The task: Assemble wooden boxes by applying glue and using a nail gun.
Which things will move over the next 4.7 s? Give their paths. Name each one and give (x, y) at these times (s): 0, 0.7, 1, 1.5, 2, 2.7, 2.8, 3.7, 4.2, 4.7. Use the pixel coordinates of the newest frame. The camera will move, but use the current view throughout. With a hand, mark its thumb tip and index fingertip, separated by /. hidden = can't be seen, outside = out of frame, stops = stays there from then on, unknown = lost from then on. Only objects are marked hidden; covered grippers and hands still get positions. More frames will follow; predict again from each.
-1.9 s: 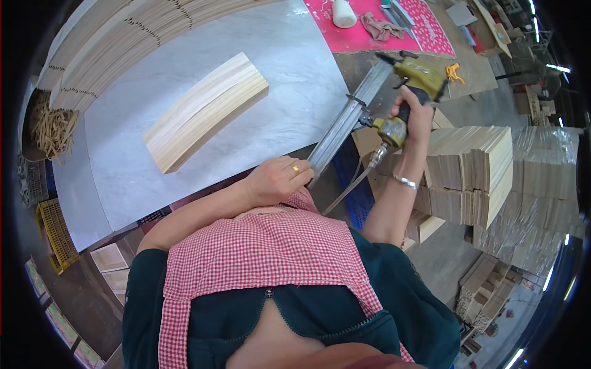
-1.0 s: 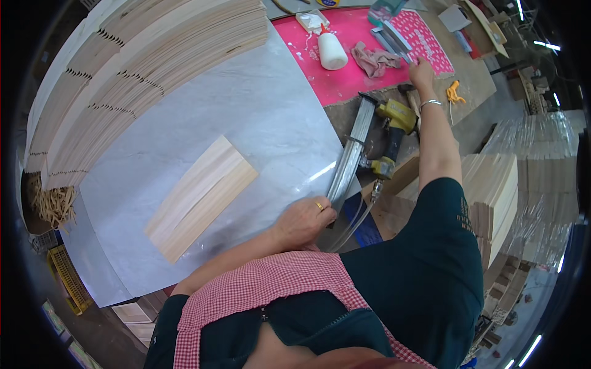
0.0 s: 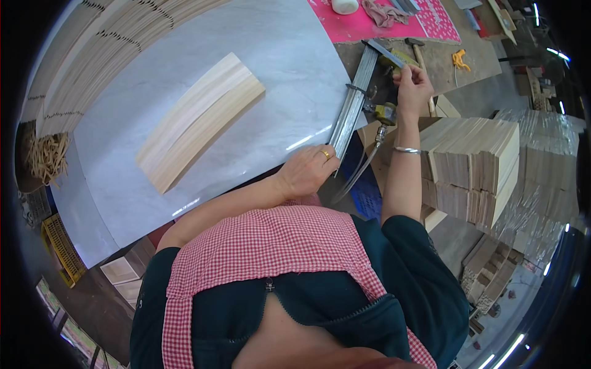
yellow pneumatic nail gun: (379, 88) (378, 87) (378, 87) (377, 87) (382, 92) (353, 91) (332, 88) (319, 153) (323, 85) (315, 81)
wooden box: (200, 120) (200, 120) (200, 120) (200, 120) (200, 120) (200, 120) (200, 120) (220, 133) (236, 133) (234, 139)
strip of nails: (387, 54) (366, 66) (367, 66) hidden hidden hidden hidden hidden hidden hidden
right hand: (407, 69)/(404, 68) (367, 82)/(370, 77) (360, 80)/(364, 73) (377, 77)/(383, 75) (383, 96)/(387, 100) (359, 93)/(376, 86) (341, 88)/(366, 78) (317, 171)/(328, 167) (314, 96)/(337, 105) (306, 93)/(330, 94)

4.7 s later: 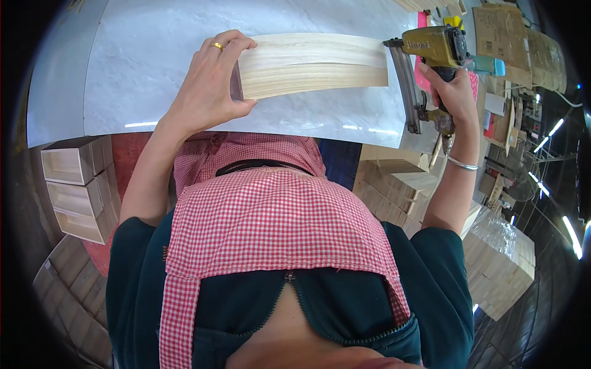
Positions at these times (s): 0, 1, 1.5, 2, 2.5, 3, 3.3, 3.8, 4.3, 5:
yellow pneumatic nail gun: (428, 65) (414, 63) (396, 51) (397, 50) (396, 51) (388, 62) (372, 105) (365, 105) (370, 105) (333, 117)
wooden box: (310, 63) (312, 61) (309, 61) (309, 62) (308, 64) (304, 62) (302, 58) (303, 58) (306, 59) (322, 55)
left hand: (245, 96)/(253, 47) (261, 87)/(272, 50) (264, 86)/(274, 53) (265, 86)/(275, 55) (265, 86)/(274, 58) (263, 95)/(268, 57) (244, 95)/(239, 67) (248, 97)/(240, 68) (251, 99)/(243, 71) (270, 103)/(248, 39)
right hand: (422, 67)/(427, 78) (408, 70)/(415, 82) (386, 62)/(397, 72) (385, 62)/(398, 74) (385, 61)/(397, 76) (377, 73)/(389, 87) (363, 117)/(371, 123) (352, 120)/(360, 125) (357, 120)/(364, 125) (319, 139)/(329, 127)

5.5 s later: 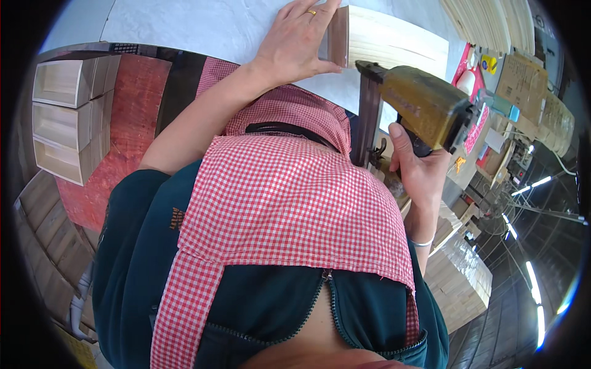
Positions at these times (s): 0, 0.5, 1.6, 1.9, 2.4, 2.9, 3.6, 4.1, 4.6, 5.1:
yellow pneumatic nail gun: (416, 111) (425, 94) (458, 72) (466, 75) (492, 106) (472, 146) (512, 200) stops
wooden box: (388, 42) hidden (386, 57) (389, 59) (400, 45) outside (67, 75) (72, 70) (59, 61) (59, 61)
right hand: (391, 125)/(401, 117) (400, 104)/(409, 102) (427, 88)/(435, 86) (435, 83)/(442, 82) (474, 111)/(476, 115) (459, 150)/(472, 149) (489, 150)/(485, 158) (489, 135)/(498, 132) (509, 126)/(520, 126) unknown

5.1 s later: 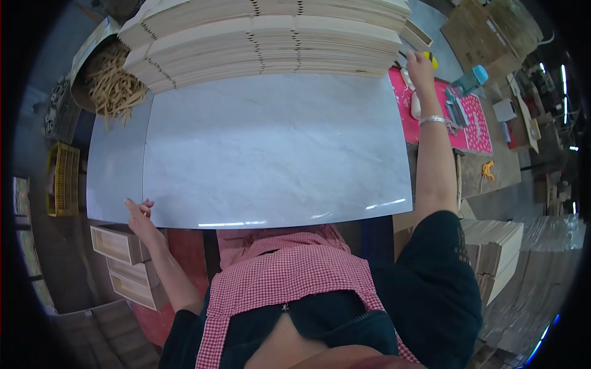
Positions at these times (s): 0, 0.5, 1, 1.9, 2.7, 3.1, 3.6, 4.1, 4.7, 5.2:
yellow pneumatic nail gun: (457, 171) (457, 171) (457, 171) (457, 171) (457, 171) (457, 171) (457, 171) (433, 158) (443, 149) (445, 157)
bundle of grooved wooden planks: (263, 24) (263, 24) (262, 22) (275, 28) (264, 25) (256, 26) (268, 48) (286, 115) (293, 111) (294, 109)
left hand: (129, 201)/(146, 210) (148, 174)/(161, 182) (173, 140)/(184, 150) (200, 35)/(205, 49) (194, 34)/(196, 43) (191, 34)/(195, 46) (196, 50)/(201, 59) (223, 126)/(226, 130) (232, 142)/(231, 139) (196, 134)/(200, 113)
right hand: (407, 52)/(409, 57) (391, 31)/(398, 44) (386, 31)/(394, 47) (399, 31)/(403, 50) (386, 28)/(394, 45) (383, 28)/(390, 47) (412, 64)/(407, 82) (423, 164)/(437, 159) (435, 154)/(449, 147) (372, 116)/(365, 98)

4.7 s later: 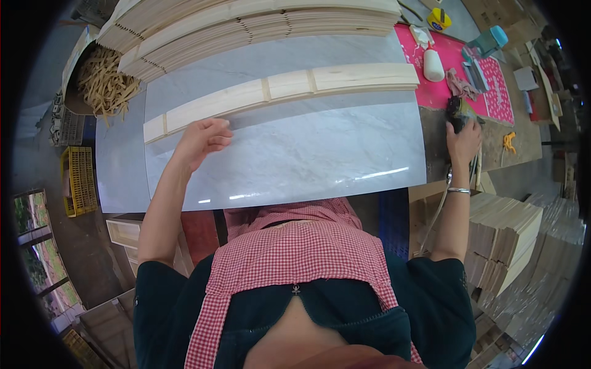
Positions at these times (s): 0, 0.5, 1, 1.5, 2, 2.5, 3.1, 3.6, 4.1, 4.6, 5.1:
bundle of grooved wooden planks: (286, 87) (289, 84) (288, 95) (286, 99) (291, 110) (294, 119) (294, 114) (293, 109) stops
left hand: (224, 129)/(226, 125) (193, 124)/(193, 103) (200, 140)/(202, 116) (206, 154)/(198, 129) (215, 166)/(202, 143) (208, 189)/(191, 168) (192, 179)/(163, 163) (169, 145)/(157, 142) (162, 132)/(150, 130) (168, 114)/(158, 115) (164, 105)/(151, 105)
right hand: (451, 125)/(467, 117) (378, 84)/(369, 64) (391, 105)/(383, 84) (394, 122)/(390, 99) (397, 141)/(398, 116) (413, 152)/(422, 135) (416, 139)/(425, 125) (421, 111)/(424, 102) (423, 94)/(425, 85) (419, 87)/(420, 79) (415, 72)/(415, 67)

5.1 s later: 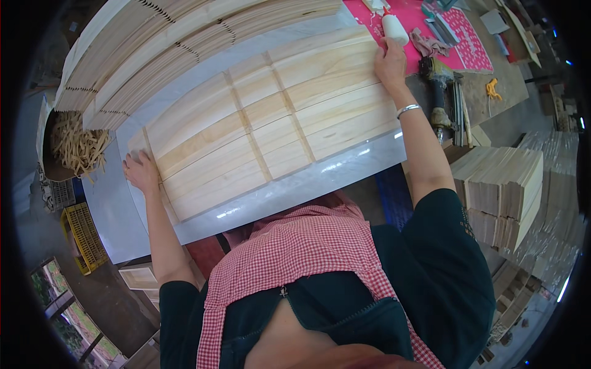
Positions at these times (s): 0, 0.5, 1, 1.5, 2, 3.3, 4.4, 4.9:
yellow pneumatic nail gun: (440, 90) (440, 90) (440, 90) (440, 90) (442, 82) (474, 87) stops
bundle of grooved wooden planks: (260, 118) (260, 122) (265, 123) (261, 101) stops
white glue bottle: (394, 28) (394, 28) (394, 28) (394, 28) (394, 28) (394, 28) (421, 35) (403, 35)
pinkish rag: (428, 44) (428, 44) (428, 44) (428, 44) (428, 44) (425, 39) (438, 33) (438, 33)
left hand: (139, 151)/(128, 154) (139, 148)/(134, 150) (248, 159)/(226, 123) (288, 160)/(270, 114) unknown
right hand: (381, 48)/(380, 42) (370, 48)/(368, 42) (302, 57)/(303, 44) (279, 49)/(279, 37) (433, 87)/(448, 80) (430, 33)/(442, 30) (419, 36)/(427, 39) (412, 29)/(417, 39)

